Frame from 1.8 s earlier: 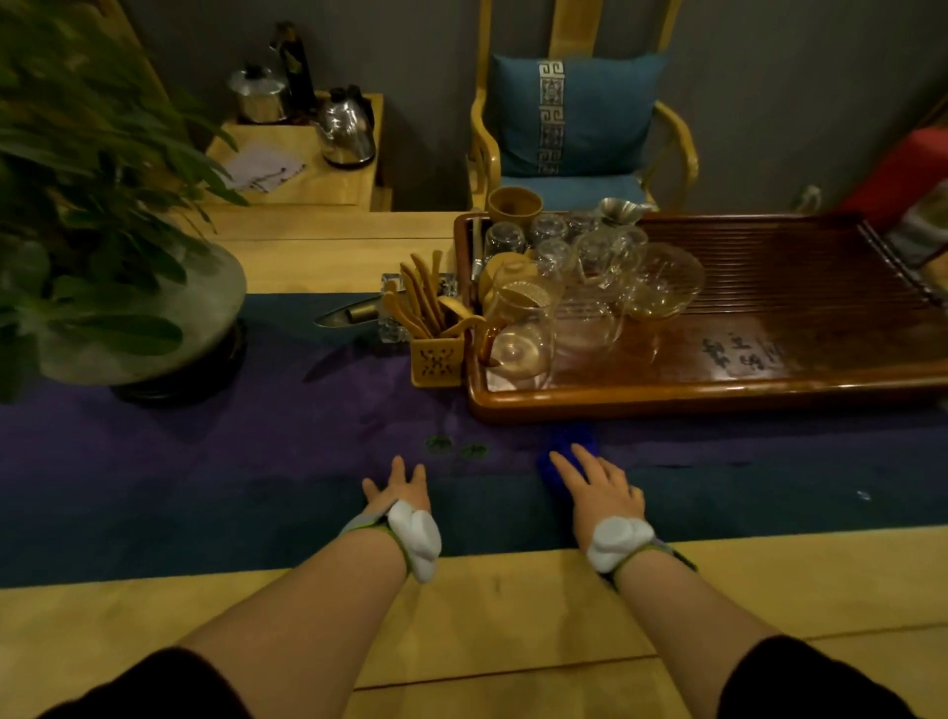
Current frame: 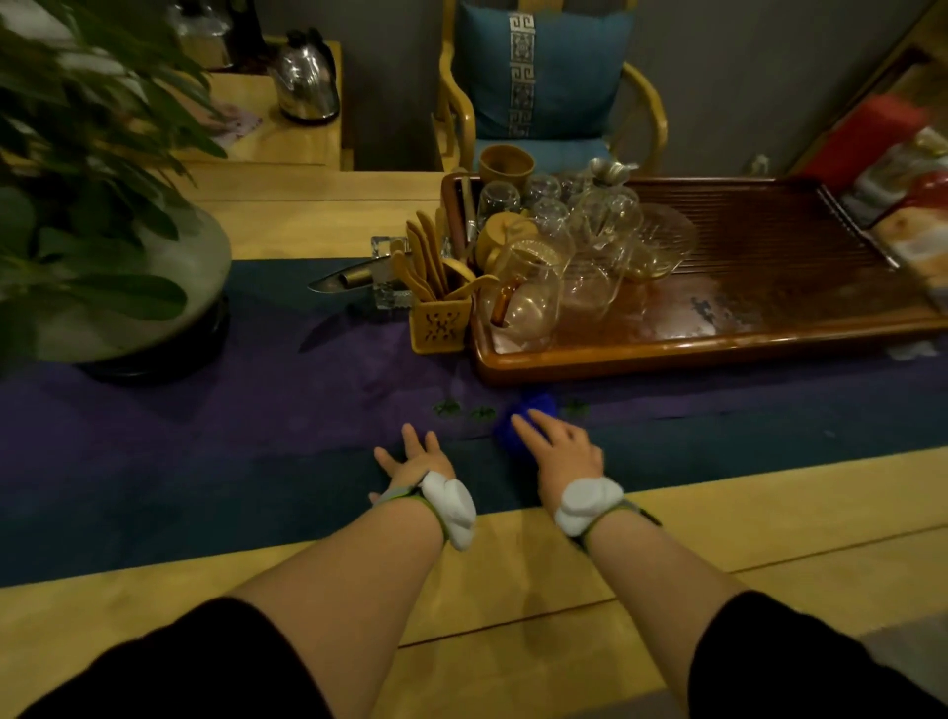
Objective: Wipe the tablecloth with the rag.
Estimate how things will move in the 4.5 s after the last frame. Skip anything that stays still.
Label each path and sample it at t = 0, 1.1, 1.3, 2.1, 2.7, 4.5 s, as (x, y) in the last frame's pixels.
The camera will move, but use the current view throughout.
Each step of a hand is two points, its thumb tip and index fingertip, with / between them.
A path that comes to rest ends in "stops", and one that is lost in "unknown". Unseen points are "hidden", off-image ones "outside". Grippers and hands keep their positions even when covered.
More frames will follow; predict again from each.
blue rag: (526, 422) (703, 401) (686, 396) (653, 406) (738, 396) (758, 409)
left hand: (424, 468)/(417, 423) (538, 461)/(529, 416) (537, 457)/(527, 415) (556, 458)/(558, 408) (586, 453)/(572, 411) (618, 447)/(602, 408)
right hand: (548, 476)/(517, 411) (730, 457)/(689, 394) (702, 431)/(672, 378) (676, 458)/(640, 397) (756, 431)/(726, 380) (782, 476)/(750, 402)

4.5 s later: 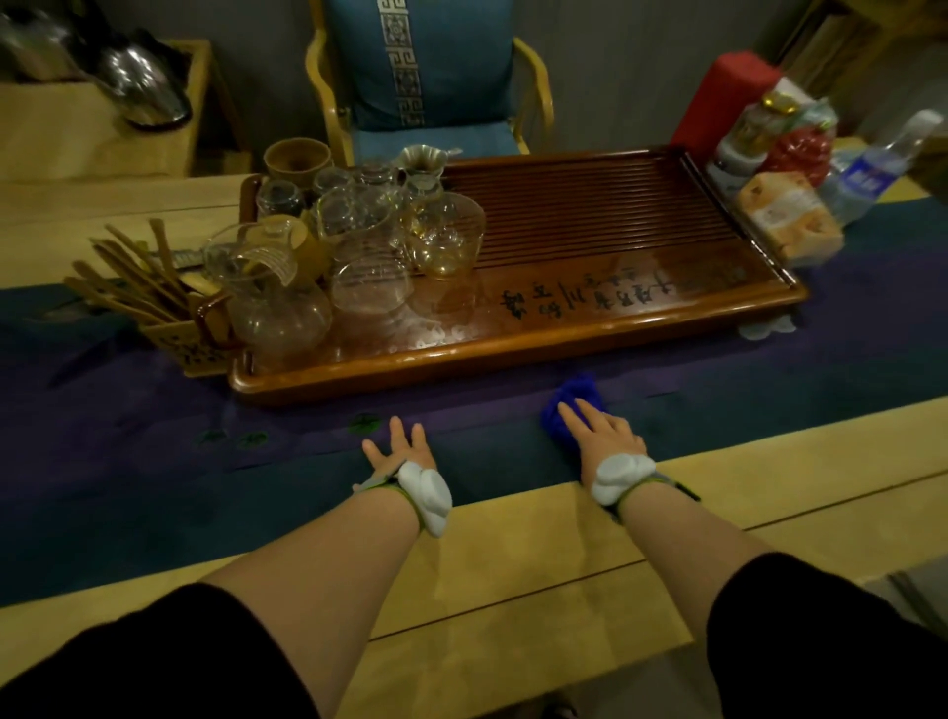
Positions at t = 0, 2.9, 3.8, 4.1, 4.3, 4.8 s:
blue rag: (570, 408) (722, 383) (734, 389) (633, 383) (697, 366) (694, 363)
left hand: (416, 462)/(410, 418) (555, 443)/(537, 404) (530, 445)/(537, 403) (529, 451)/(529, 406) (525, 454)/(523, 407) (605, 434)/(603, 385)
right hand: (591, 480)/(565, 400) (751, 441)/(710, 379) (751, 425)/(723, 372) (672, 435)/(618, 376) (733, 410)/(688, 355) (725, 412)/(677, 348)

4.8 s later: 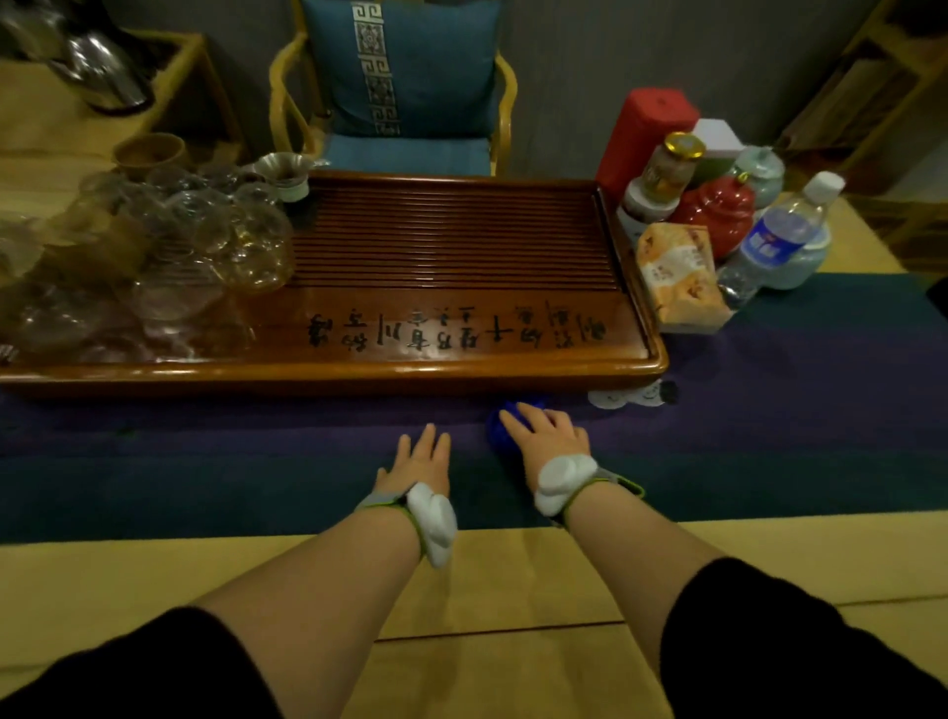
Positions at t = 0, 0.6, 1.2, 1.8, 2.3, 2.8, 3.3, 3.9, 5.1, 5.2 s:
blue rag: (517, 426) (630, 422) (695, 445) (730, 447) (623, 414) (622, 429) (693, 444) (736, 463) (745, 386) (719, 382)
left hand: (415, 485)/(437, 430) (439, 479)/(446, 435) (497, 477)/(499, 429) (507, 477)/(511, 429) (506, 479)/(511, 429) (510, 473)/(515, 428) (507, 466)/(514, 424) (517, 466)/(516, 427) (604, 471)/(592, 419) (602, 457)/(594, 418)
right hand: (536, 487)/(506, 405) (639, 477)/(625, 404) (694, 492)/(686, 427) (738, 491)/(723, 434) (650, 466)/(614, 399) (636, 475)/(610, 421) (706, 485)/(683, 420) (746, 502)/(728, 436) (769, 430)/(731, 379) (741, 417)/(704, 367)

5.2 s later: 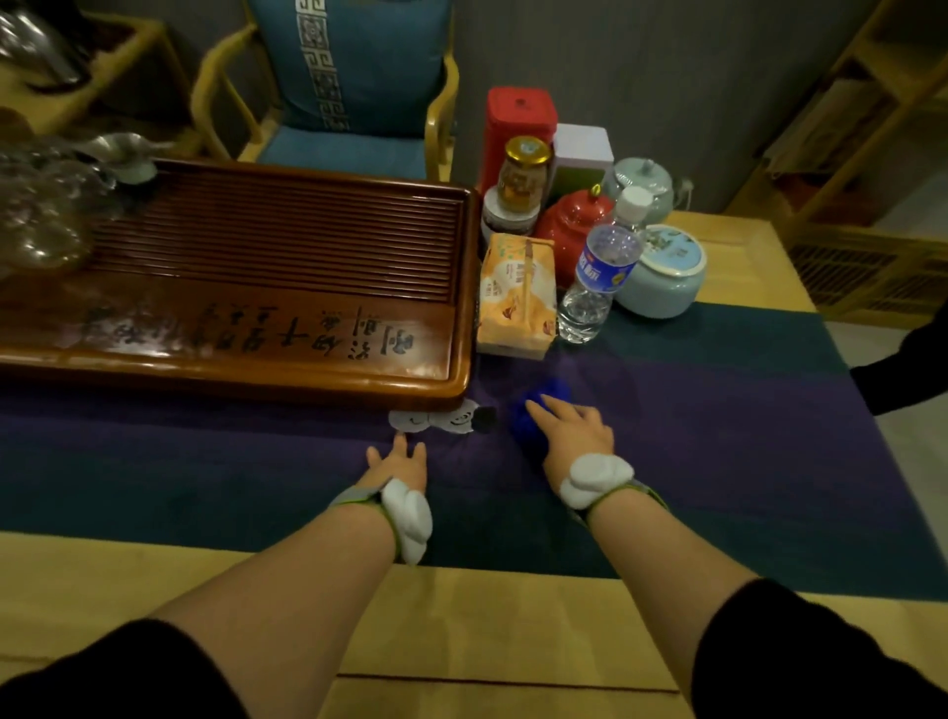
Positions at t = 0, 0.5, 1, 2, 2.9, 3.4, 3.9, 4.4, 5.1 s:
blue rag: (541, 414) (620, 391) (554, 385) (644, 421) (576, 487) (670, 494) (702, 513) (591, 463) (625, 437)
left hand: (404, 484)/(417, 440) (427, 492)/(415, 443) (451, 492)/(415, 439) (451, 498)/(443, 436) (465, 516)/(474, 444) (457, 504)/(470, 444) (461, 507)/(470, 444) (462, 504)/(469, 443) (560, 465)/(534, 408)
right hand: (556, 454)/(530, 394) (626, 446)/(609, 382) (568, 452)/(540, 379) (641, 462)/(634, 405) (586, 540)/(566, 475) (680, 539)/(665, 464) (715, 593)/(689, 501) (612, 526)/(577, 453) (649, 490)/(614, 427)

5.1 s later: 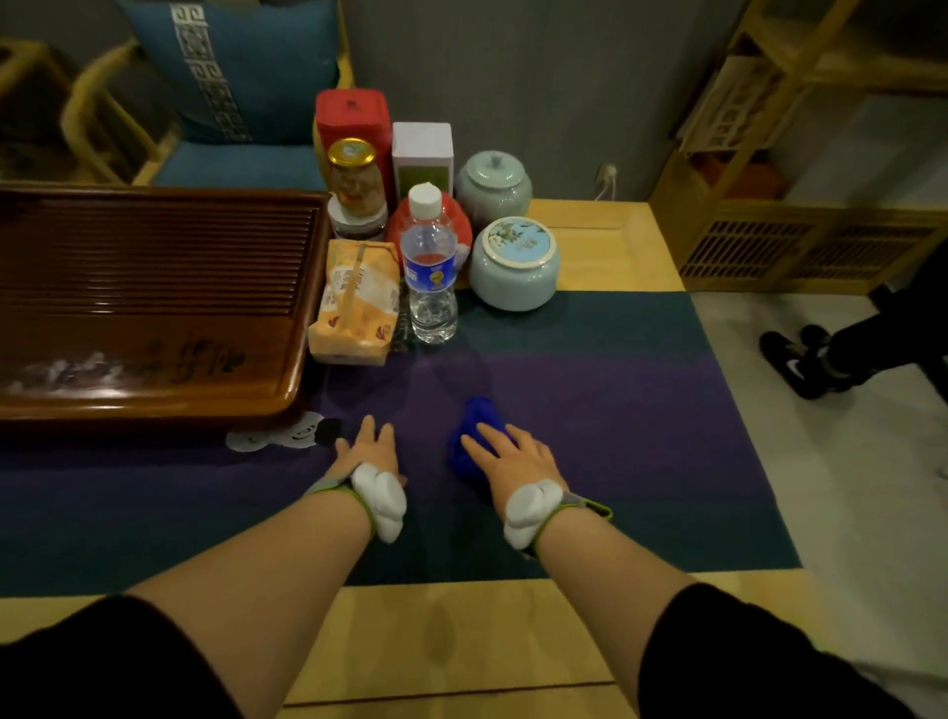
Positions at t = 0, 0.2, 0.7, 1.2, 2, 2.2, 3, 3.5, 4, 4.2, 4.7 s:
blue rag: (477, 437) (565, 419) (490, 406) (443, 388) (442, 379) (522, 359) (586, 376) (557, 411) (506, 460) (587, 445) (564, 472)
left hand: (405, 472)/(385, 416) (407, 476)/(387, 427) (414, 480)/(387, 423) (411, 478)/(385, 422) (412, 478)/(384, 422) (412, 482)/(383, 424) (403, 467)/(389, 441) (400, 464)/(382, 434) (397, 466)/(376, 424) (396, 460)/(375, 420) (409, 469)/(403, 423)
right hand: (500, 489)/(466, 428) (588, 466)/(555, 409) (508, 450)/(472, 400) (463, 422)/(427, 376) (468, 436)/(429, 371) (538, 409)/(510, 350) (602, 406)/(578, 369) (582, 449)/(552, 403) (535, 502)/(489, 445) (618, 494)/(574, 436) (585, 532)/(550, 462)

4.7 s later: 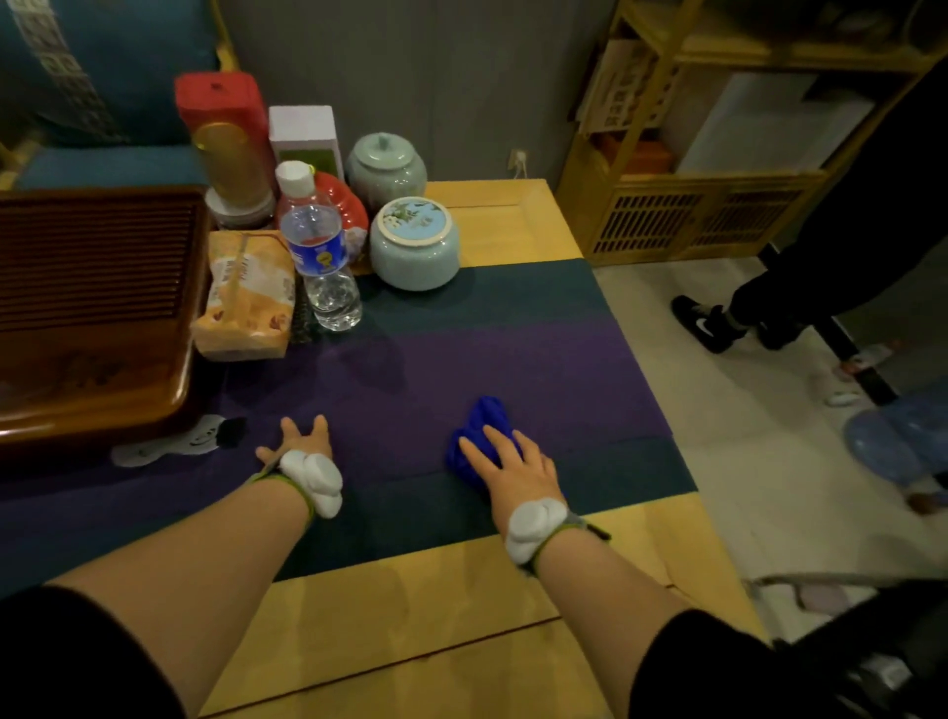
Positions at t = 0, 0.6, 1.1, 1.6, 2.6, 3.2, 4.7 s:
blue rag: (480, 439) (491, 447) (617, 419) (628, 386) (523, 363) (488, 354) (458, 316)
left hand: (321, 458)/(312, 413) (333, 458)/(317, 416) (390, 450)/(329, 409) (455, 435)/(402, 380) (456, 434)/(403, 380) (449, 433)/(403, 381) (433, 420)/(385, 368)
right hand: (505, 493)/(465, 431) (514, 494)/(480, 435) (628, 453)/(609, 397) (652, 422)/(620, 375) (547, 404)/(508, 359) (516, 397)/(473, 351) (485, 359)/(443, 310)

